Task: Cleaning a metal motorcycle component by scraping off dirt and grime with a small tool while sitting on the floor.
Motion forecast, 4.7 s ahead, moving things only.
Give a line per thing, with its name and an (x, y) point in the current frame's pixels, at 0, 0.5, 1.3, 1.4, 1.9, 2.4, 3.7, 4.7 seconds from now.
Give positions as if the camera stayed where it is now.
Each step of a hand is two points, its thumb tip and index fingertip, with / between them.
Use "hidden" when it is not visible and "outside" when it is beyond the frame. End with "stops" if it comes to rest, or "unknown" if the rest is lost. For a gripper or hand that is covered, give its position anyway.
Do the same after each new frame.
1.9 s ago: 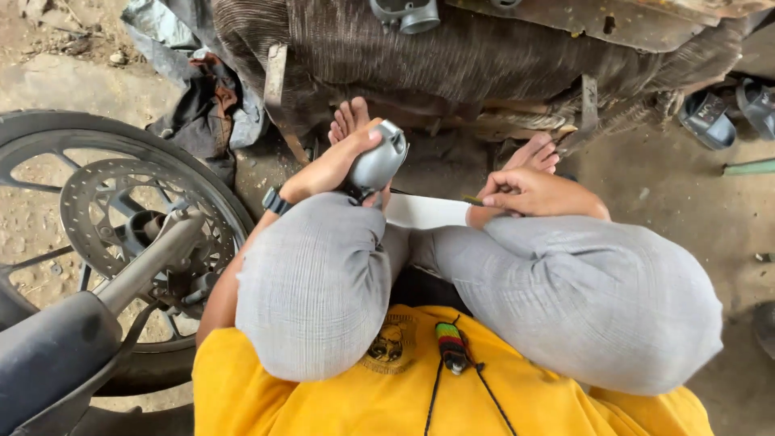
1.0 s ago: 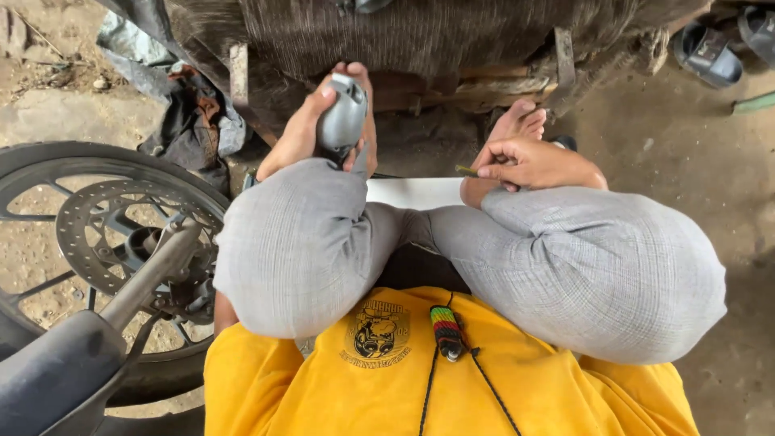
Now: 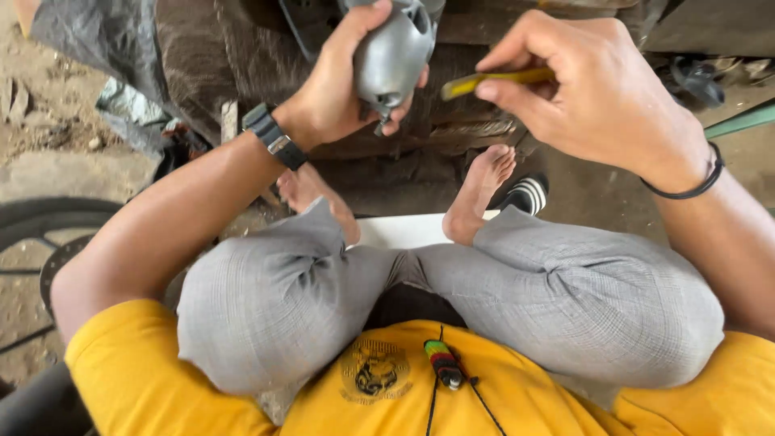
rounded silver metal motorcycle part: (395, 55) (448, 58) (453, 120) (456, 125) (435, 121) (426, 170) (423, 158) (420, 146)
yellow utility knife scraper: (509, 79) (554, 43) (566, 102) (571, 86) (546, 62) (549, 69) (525, 118) (508, 101)
left hand: (374, 5)/(423, 44) outside/(485, 49) (429, 64)/(471, 81) (439, 66)/(486, 96) (421, 60)/(468, 94) (415, 108)/(457, 153) (417, 109)/(444, 131) (409, 95)/(437, 117)
right hand: (488, 87)/(497, 67) (502, 65)/(550, 37) (460, 167)/(524, 137) (488, 129)/(564, 90) (480, 90)/(545, 58) (450, 159)/(509, 101) (442, 177)/(480, 144) (436, 150)/(493, 122)

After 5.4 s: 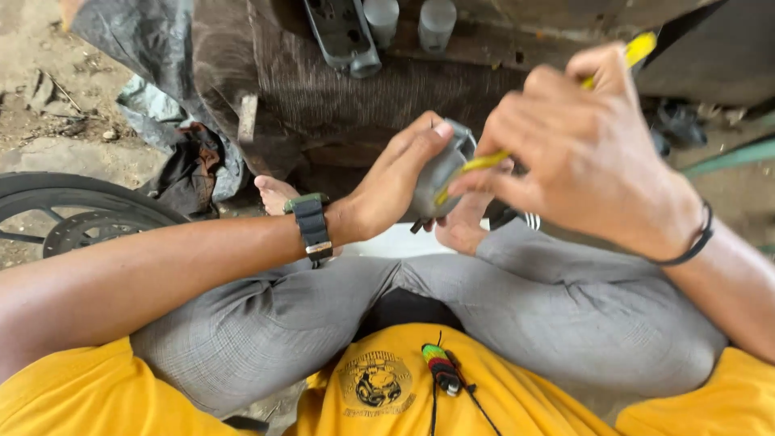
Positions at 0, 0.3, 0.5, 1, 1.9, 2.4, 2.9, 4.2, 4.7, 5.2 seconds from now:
rounded silver metal motorcycle part: (441, 172) (446, 168) (452, 171) (431, 163) (421, 176) (431, 181) (431, 165) (432, 165) stops
yellow utility knife scraper: (533, 131) (552, 136) (561, 141) (540, 115) (501, 137) (521, 139) (520, 143) (521, 129) (519, 129) (529, 130)
left hand: (437, 130)/(450, 150) (442, 120)/(462, 145) (449, 125)/(469, 151) (421, 121)/(438, 142) (422, 133)/(438, 154) (434, 141)/(448, 157) (423, 120)/(444, 142) (424, 120)/(446, 142) (429, 120)/(451, 139) (431, 122)/(453, 143)
right hand: (443, 175)/(501, 158) (456, 178)/(516, 158) (453, 188)/(513, 164) (446, 164)/(500, 147) (428, 191)/(470, 162) (437, 200)/(483, 168) (438, 197)/(481, 172) (442, 180)/(489, 150) (433, 191)/(490, 151) (442, 181)/(498, 147)

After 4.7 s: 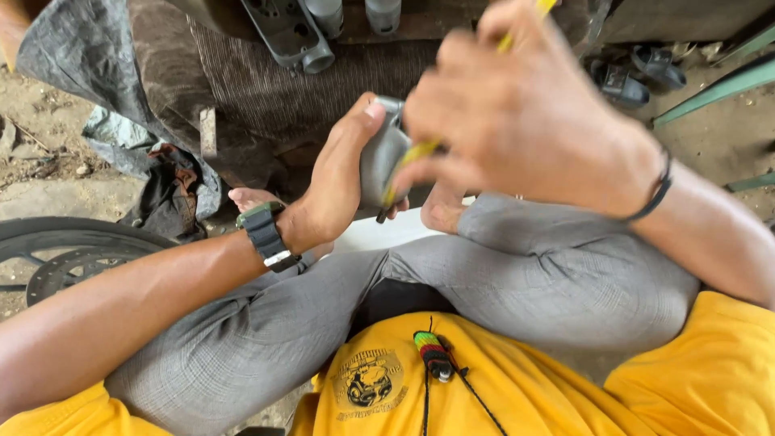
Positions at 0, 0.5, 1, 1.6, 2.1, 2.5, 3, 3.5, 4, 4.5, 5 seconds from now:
rounded silver metal motorcycle part: (385, 155) (388, 153) (381, 155) (382, 157) (382, 155) (368, 157) (381, 157) (387, 155) (395, 158) stops
yellow utility knife scraper: (458, 107) (468, 106) (456, 114) (469, 90) (457, 98) (445, 118) (459, 119) (469, 119) (489, 113) (487, 104) (486, 104)
left hand: (371, 110)/(400, 125) (373, 111)/(402, 129) (367, 109)/(400, 125) (364, 110)/(396, 130) (365, 109)/(396, 126) (355, 113)/(383, 129) (370, 115)/(398, 132) (373, 114)/(394, 135) (382, 115)/(405, 130) (388, 117)/(405, 136) (388, 117)/(410, 137)
right hand: (384, 183)/(433, 133) (392, 171)/(441, 128) (377, 190)/(425, 143) (398, 158)/(444, 105) (386, 165)/(437, 110) (369, 198)/(415, 141) (374, 189)/(427, 151) (385, 189)/(435, 145) (391, 168)/(444, 144) (399, 163)/(449, 141) (403, 156)/(456, 142)

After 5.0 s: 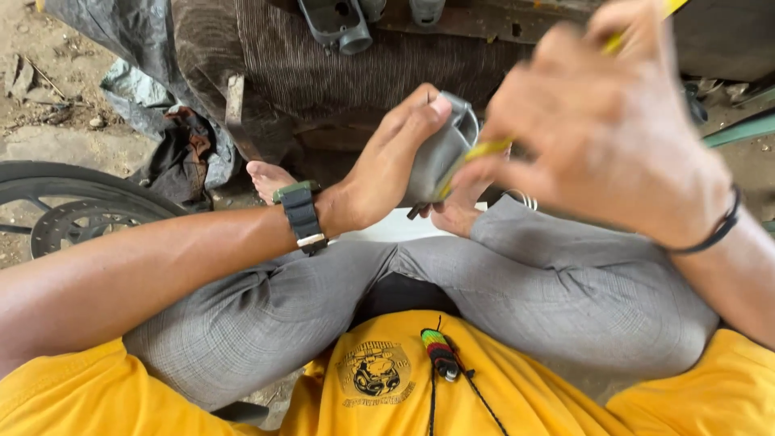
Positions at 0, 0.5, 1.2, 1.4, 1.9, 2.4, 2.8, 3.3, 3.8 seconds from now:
rounded silver metal motorcycle part: (441, 150) (441, 148) (439, 141) (442, 143) (441, 144) (434, 141) (433, 138) (434, 111) (453, 97)
yellow utility knife scraper: (545, 107) (554, 104) (559, 95) (560, 97) (540, 105) (536, 110) (548, 87) (557, 96) (528, 108)
left hand: (438, 107)/(454, 131) (436, 106)/(453, 127) (432, 95)/(451, 118) (434, 96)/(452, 120) (435, 101)/(455, 120) (426, 96)/(446, 118) (428, 91)/(448, 119) (418, 59)/(451, 81) (425, 48)/(459, 63)
right hand: (447, 149)/(506, 142) (442, 161)/(510, 144) (471, 131)/(547, 114) (452, 144)/(519, 125) (435, 156)/(492, 138) (432, 160)/(490, 143) (458, 125)/(532, 93) (465, 124)/(511, 102) (479, 104)/(522, 95)

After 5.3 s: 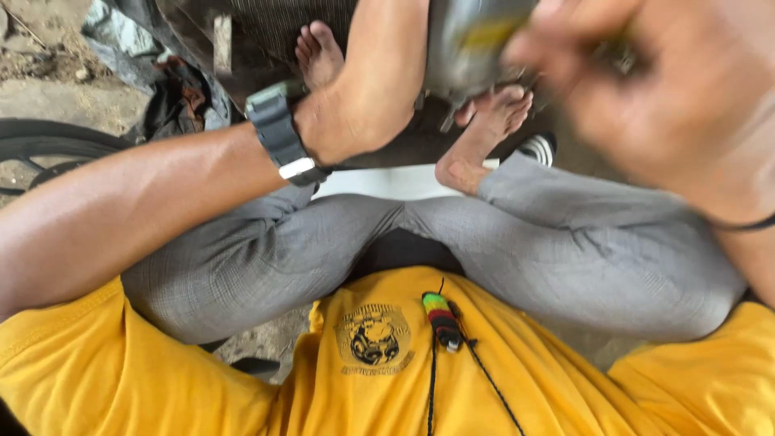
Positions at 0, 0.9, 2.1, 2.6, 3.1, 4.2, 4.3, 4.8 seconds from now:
rounded silver metal motorcycle part: (472, 36) (461, 53) (503, 38) (500, 32) (494, 34) (502, 26) (494, 19) (483, 55)
yellow utility knife scraper: (521, 29) (571, 82) (616, 22) hidden hidden (568, 79) (629, 24) (596, 53)
left hand: (457, 16)/(488, 30) outside/(479, 7) outside/(491, 11) (384, 58)/(411, 67) outside/(496, 18) outside outside outside/(515, 25)
right hand: (497, 58)/(542, 51) (491, 97)/(538, 91) (541, 37)/(598, 7) unknown

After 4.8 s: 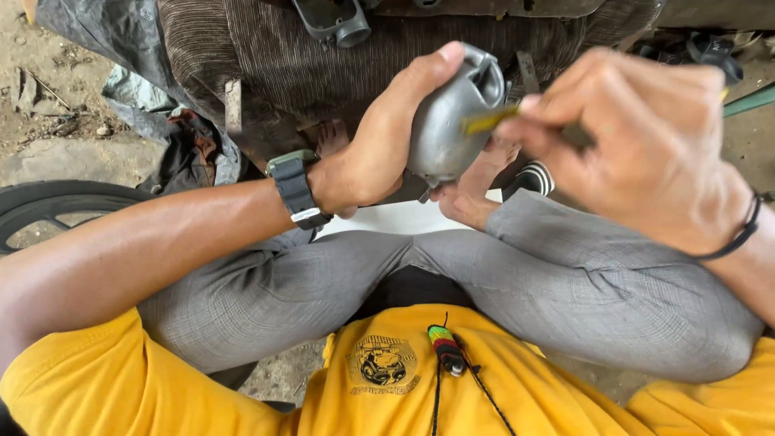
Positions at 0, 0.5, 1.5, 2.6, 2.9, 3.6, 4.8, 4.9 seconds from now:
rounded silver metal motorcycle part: (455, 115) (453, 116) (582, 13) (416, 116) (420, 128) (459, 165) (463, 174) (465, 171)
yellow utility knife scraper: (551, 111) (552, 108) hidden (452, 124) (482, 125) (549, 128) (541, 130) (529, 131)
left hand: (441, 61)/(482, 89) (438, 55)/(486, 100) outside/(595, 11) (378, 64)/(450, 70) (384, 83)/(455, 86) (434, 117)/(496, 163) (449, 125)/(497, 163) (447, 125)/(498, 174)
right hand: (491, 130)/(537, 127) (488, 124)/(539, 122) (691, 24)/(673, 1) (456, 103)/(495, 99) unknown

